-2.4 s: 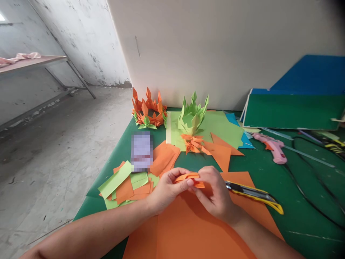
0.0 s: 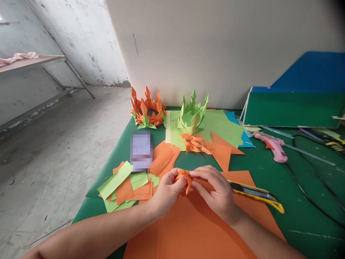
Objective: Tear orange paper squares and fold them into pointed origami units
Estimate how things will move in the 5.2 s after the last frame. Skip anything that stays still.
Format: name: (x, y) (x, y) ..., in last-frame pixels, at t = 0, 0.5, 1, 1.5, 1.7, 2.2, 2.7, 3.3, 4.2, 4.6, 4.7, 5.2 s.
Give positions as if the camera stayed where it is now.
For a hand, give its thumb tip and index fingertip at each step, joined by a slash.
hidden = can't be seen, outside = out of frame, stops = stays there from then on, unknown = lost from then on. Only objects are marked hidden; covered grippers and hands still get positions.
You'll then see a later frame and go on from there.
left hand: (190, 176)/(188, 180) (191, 174)/(188, 181) (190, 174)/(190, 180) (194, 177)/(191, 182) (193, 179)/(191, 182) (189, 180)/(190, 183) (191, 180)/(188, 182) (194, 181)/(190, 181) (196, 182)/(190, 184) (198, 183)/(193, 186) (197, 182)/(193, 186) (194, 180)/(188, 184)
right hand: (195, 179)/(191, 176) (193, 181)/(188, 175) (193, 181)/(190, 175) (196, 181)/(194, 180) (197, 179)/(197, 183) (196, 183)/(191, 181) (198, 187)/(193, 190) (198, 186)/(200, 189) (197, 188)/(199, 188) (202, 179)/(206, 182) (202, 179)/(206, 181) (197, 180)/(201, 173)

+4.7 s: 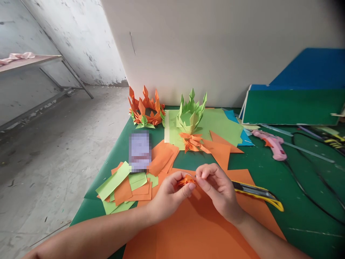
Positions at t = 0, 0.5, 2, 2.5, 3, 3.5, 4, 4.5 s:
folded orange origami unit: (187, 181) (188, 177) (187, 178) (188, 175) stops
left hand: (196, 182)/(192, 186) (193, 180)/(187, 184) (191, 176)/(182, 169) (190, 176)/(184, 169) (191, 177)/(184, 170) (191, 176)/(183, 175) (190, 174)/(185, 177) (190, 175)/(181, 171)
right hand: (201, 178)/(205, 181) (196, 180)/(200, 172) (196, 172)/(195, 176) (192, 178)/(192, 170) (194, 178)/(194, 176) (190, 183)/(188, 181) (190, 182)/(190, 180) (193, 183)/(192, 183)

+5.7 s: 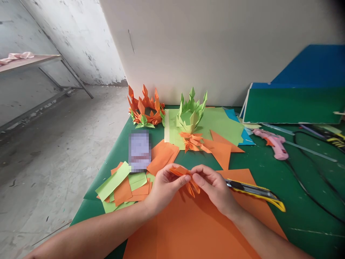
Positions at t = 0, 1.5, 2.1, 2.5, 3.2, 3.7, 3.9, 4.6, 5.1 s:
left hand: (191, 175)/(186, 175) (190, 173)/(188, 169) (193, 178)/(188, 173) (192, 179)/(184, 173) (191, 175)/(189, 167) (189, 174)/(188, 168) (189, 175)/(187, 170) stops
right hand: (193, 173)/(190, 175) (195, 175)/(200, 189) (192, 178)/(201, 193) (187, 183)/(197, 194) (195, 174)/(193, 172) (196, 174)/(191, 176) (196, 181)/(192, 181) (194, 176)/(192, 174) (193, 177)/(190, 173)

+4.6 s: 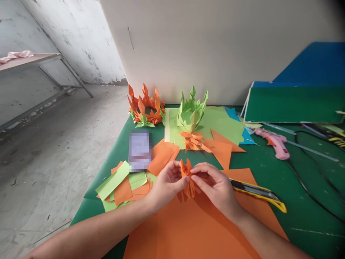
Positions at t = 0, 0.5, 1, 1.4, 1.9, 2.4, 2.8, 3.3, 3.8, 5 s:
folded orange origami unit: (187, 176) (187, 174) (189, 175) (190, 174) (189, 175) (190, 170) (191, 172) (190, 172) (191, 173) (187, 177)
left hand: (193, 176)/(187, 170) (193, 177)/(187, 171) (195, 180)/(189, 173) (194, 177)/(190, 172) (194, 180)/(191, 171) (193, 177)/(188, 168) (190, 172)/(187, 174) (186, 173)/(190, 173) (183, 174)/(189, 177) (181, 177)/(186, 174)

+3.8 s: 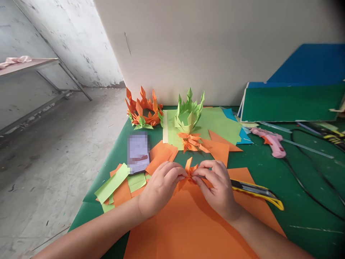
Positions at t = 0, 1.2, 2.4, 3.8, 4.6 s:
folded orange origami unit: (189, 173) (185, 178) stops
left hand: (181, 174)/(186, 177) (179, 178)/(184, 175) (179, 183)/(182, 180) (179, 183)/(182, 185) (182, 184)/(183, 186)
right hand: (196, 173)/(193, 175) (194, 176)/(190, 177) (193, 178)/(188, 177) (192, 182)/(192, 185) (191, 181)/(191, 184)

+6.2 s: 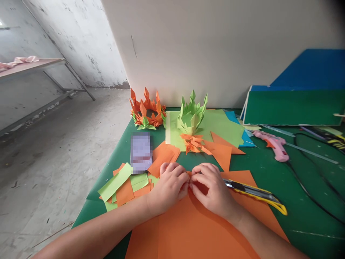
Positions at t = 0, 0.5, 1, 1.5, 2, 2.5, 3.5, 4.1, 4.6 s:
folded orange origami unit: (189, 178) (190, 178) (189, 175) (182, 151) stops
orange paper square: (220, 153) (220, 153) (220, 153) (220, 152) (230, 148) (191, 179) (195, 177) (192, 180) (197, 181)
yellow utility knife: (257, 194) (257, 194) (257, 194) (257, 194) (257, 194) (230, 184) (261, 160) stops
left hand: (185, 181)/(186, 187) (185, 179)/(186, 182) (180, 172)/(184, 175) (178, 151)/(182, 150) (212, 203)/(215, 187) (190, 176)/(192, 178) (189, 170)/(194, 169) (193, 173)/(196, 171) (187, 166)/(184, 162)
right hand: (194, 182)/(193, 186) (195, 179)/(194, 183) (200, 173)/(197, 170) (222, 156)/(225, 144) (245, 150)/(249, 143) (221, 194)/(217, 182) (226, 173)/(216, 166) (209, 185)/(197, 177) (221, 179)/(199, 180)

